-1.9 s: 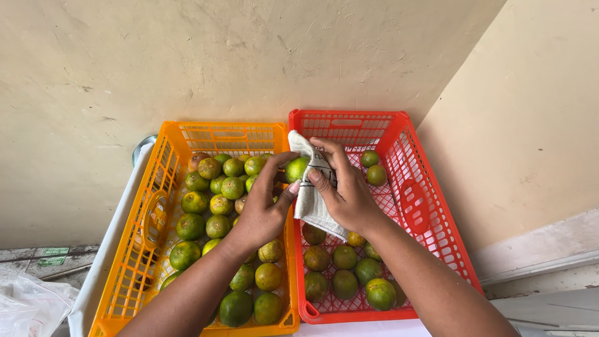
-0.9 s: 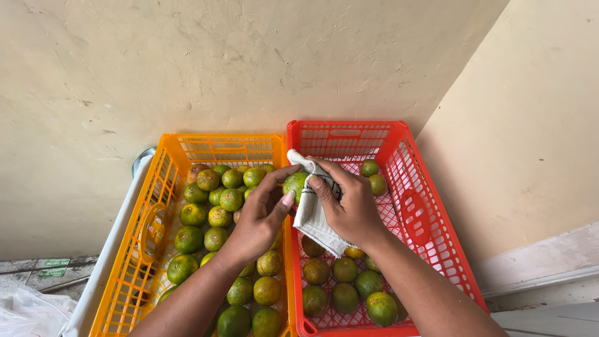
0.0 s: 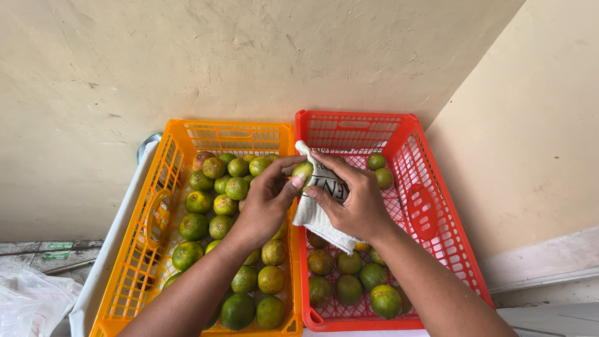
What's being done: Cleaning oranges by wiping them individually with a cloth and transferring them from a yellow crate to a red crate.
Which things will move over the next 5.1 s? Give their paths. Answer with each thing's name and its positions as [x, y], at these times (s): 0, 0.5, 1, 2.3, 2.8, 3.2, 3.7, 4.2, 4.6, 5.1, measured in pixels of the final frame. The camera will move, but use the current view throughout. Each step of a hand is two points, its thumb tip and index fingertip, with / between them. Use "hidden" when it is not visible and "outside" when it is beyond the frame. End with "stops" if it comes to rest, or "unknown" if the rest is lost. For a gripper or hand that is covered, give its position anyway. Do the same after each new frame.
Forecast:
white printed cloth: [320, 198] [332, 194] [330, 196] [318, 198] [320, 207] [317, 201] [315, 190] [320, 195] [313, 201] [315, 194]
left hand: [304, 175]/[308, 155] [305, 180]/[311, 157] [305, 182]/[305, 162] [288, 170]/[295, 159] [305, 183]/[310, 160] [303, 178]/[304, 165] [288, 171]/[296, 157] [287, 171]/[305, 159] [294, 175]/[297, 175] [281, 171]/[293, 157]
right hand: [309, 186]/[310, 153] [330, 168]/[326, 152] [330, 168]/[323, 156] [308, 187]/[307, 152] [315, 182]/[309, 150] [306, 190]/[304, 156] [304, 197]/[300, 165] [311, 188]/[309, 159] [303, 192]/[300, 157] [302, 192]/[305, 148]

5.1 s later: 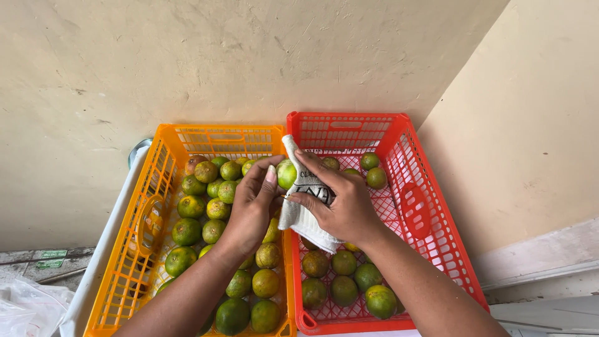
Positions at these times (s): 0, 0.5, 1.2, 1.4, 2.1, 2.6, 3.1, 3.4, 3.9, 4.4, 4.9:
white printed cloth: [305, 197] [309, 206] [304, 205] [304, 200] [314, 209] [313, 197] [327, 169] [283, 188] [285, 182] [283, 171] [307, 207]
green orange: [287, 174] [295, 177] [291, 182] [291, 181] [302, 176] [275, 164] [250, 155] [207, 149] [219, 155] hidden hidden
left hand: [272, 174]/[284, 160] [291, 180]/[292, 156] [284, 175]/[291, 167] [285, 174]/[293, 165] [297, 183]/[302, 160] [255, 162]/[267, 148] [230, 152]/[240, 140] [183, 146]/[195, 137] [199, 142]/[212, 139] [204, 164]/[189, 178] [205, 172]/[190, 177]
right hand: [292, 195]/[294, 151] [307, 179]/[301, 156] [296, 196]/[293, 161] [295, 194]/[293, 154] [311, 174]/[305, 151] [313, 174]/[306, 151] [343, 146]/[340, 130] [282, 197]/[271, 174] [274, 209]/[270, 189] [271, 207]/[271, 184] [231, 192]/[232, 165]

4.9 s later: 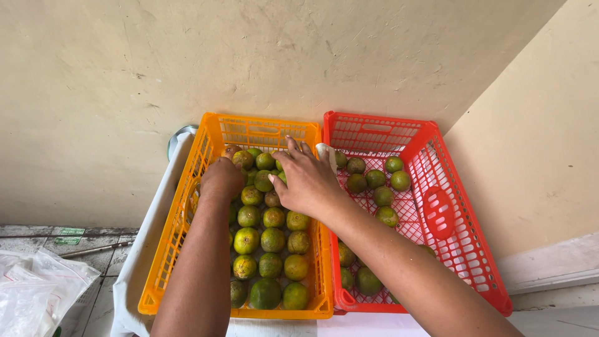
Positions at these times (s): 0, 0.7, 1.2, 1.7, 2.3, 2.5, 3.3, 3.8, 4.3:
left hand: [238, 162]/[222, 166] [241, 163]/[225, 166] [243, 162]/[229, 172] [241, 164]/[228, 172] [267, 162]/[246, 165] [282, 161]/[266, 163] [321, 169]/[312, 171] stops
right hand: [274, 179]/[274, 155] [251, 186]/[252, 170] [257, 187]/[257, 175] [264, 185]/[265, 177] [302, 153]/[296, 146] [348, 151]/[340, 145] [380, 197]/[387, 193] [369, 220]/[359, 210] [376, 249]/[371, 231]

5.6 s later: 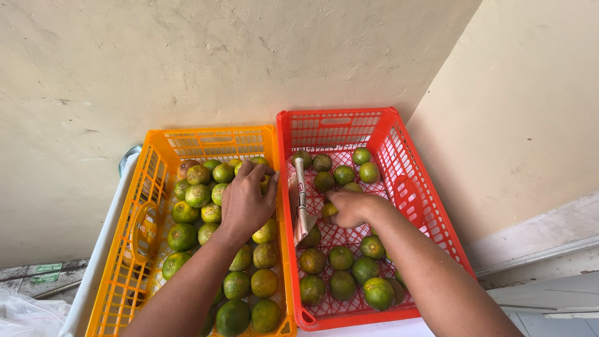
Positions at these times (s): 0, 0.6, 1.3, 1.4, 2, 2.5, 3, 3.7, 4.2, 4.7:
white printed cloth: [301, 201] [301, 201] [301, 201] [300, 209] [303, 205] [304, 179] [294, 183] [299, 194] [295, 192] [300, 192]
yellow orange: [331, 212] [309, 174] [285, 179] [283, 176] [277, 176] [283, 179] [276, 178] [286, 176] stops
left hand: [275, 174]/[272, 177] [304, 194]/[292, 160] [300, 188]/[278, 166] [297, 183]/[280, 156] [284, 176]/[277, 160] [289, 179]/[278, 162] [275, 169]/[281, 163] [290, 181]/[285, 161] [278, 171]/[282, 167] [278, 174]/[283, 168]
right hand: [329, 217]/[329, 200] [318, 161]/[309, 154] [306, 178]/[313, 167] [296, 194]/[297, 180] [307, 203]/[299, 170] [317, 182]/[302, 155] [298, 180]/[291, 158] [306, 177]/[290, 155] [291, 189]/[282, 160] [293, 184]/[286, 159]

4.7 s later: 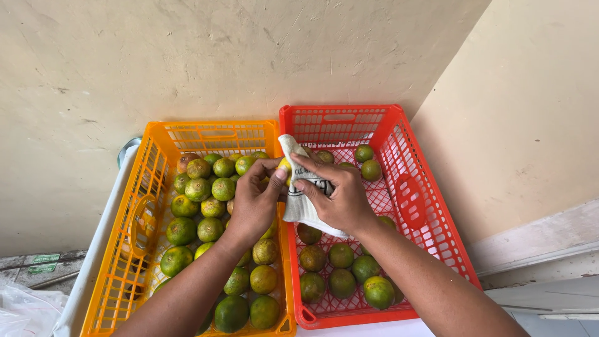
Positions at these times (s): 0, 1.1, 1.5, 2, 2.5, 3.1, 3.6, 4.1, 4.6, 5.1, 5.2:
left hand: [281, 169]/[286, 163] [267, 160]/[282, 153] [285, 170]/[291, 155] [291, 177]/[293, 152] [276, 168]/[287, 153] [272, 165]/[286, 157] [265, 160]/[288, 159] [282, 169]/[297, 170] [294, 183]/[290, 161] [288, 173]/[289, 158] [281, 168]/[288, 155]
right hand: [297, 180]/[290, 154] [303, 175]/[292, 155] [297, 181]/[290, 159] [304, 171]/[295, 151] [296, 184]/[293, 160] [291, 187]/[285, 160] [293, 187]/[288, 162] [303, 172]/[296, 149] [315, 165]/[298, 152] [300, 174]/[297, 147] [297, 179]/[295, 150]

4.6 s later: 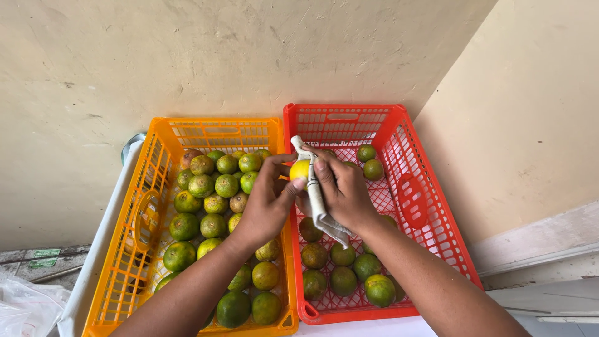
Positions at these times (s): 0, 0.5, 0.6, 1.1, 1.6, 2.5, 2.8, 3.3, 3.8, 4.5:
white printed cloth: [317, 193] [312, 185] [310, 183] [307, 187] [308, 186] [313, 201] [307, 191] [307, 192] [305, 192] [313, 196]
left hand: [299, 181]/[294, 159] [292, 170]/[294, 156] [286, 166]/[292, 153] [277, 161]/[293, 162] [284, 165]/[293, 158] [298, 177]/[302, 151] [282, 164]/[290, 155] [285, 166]/[292, 158] [281, 164]/[293, 156] [302, 178]/[305, 150]
right hand: [321, 163]/[303, 150] [305, 171]/[303, 145] [302, 176]/[300, 148] [298, 182]/[291, 154] [299, 180]/[297, 151] [309, 166]/[300, 144] [298, 184]/[295, 154] [300, 184]/[296, 153] [296, 185]/[293, 157] [314, 164]/[303, 144]

